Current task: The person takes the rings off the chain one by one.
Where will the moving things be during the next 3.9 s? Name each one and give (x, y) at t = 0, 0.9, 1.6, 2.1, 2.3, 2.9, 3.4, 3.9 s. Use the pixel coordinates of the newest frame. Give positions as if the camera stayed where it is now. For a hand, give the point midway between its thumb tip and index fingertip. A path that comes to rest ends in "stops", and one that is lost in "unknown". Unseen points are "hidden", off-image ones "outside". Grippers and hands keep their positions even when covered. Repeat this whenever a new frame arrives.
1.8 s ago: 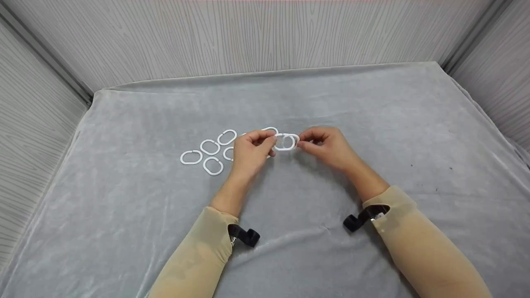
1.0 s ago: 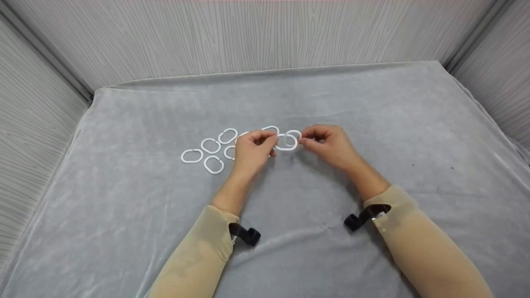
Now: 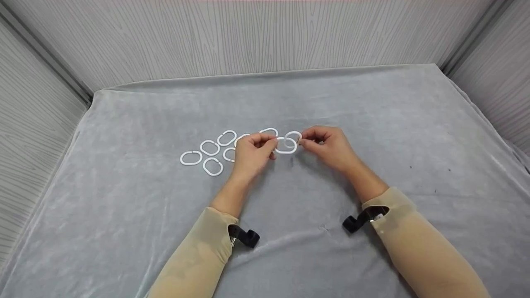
white plastic C-ring: (285, 146) (286, 147) (288, 150) (288, 150) (288, 151) (290, 157) (292, 161) (293, 165)
left hand: (274, 138) (276, 139) (277, 141) (277, 141) (277, 141) (280, 148) (282, 152) (284, 155)

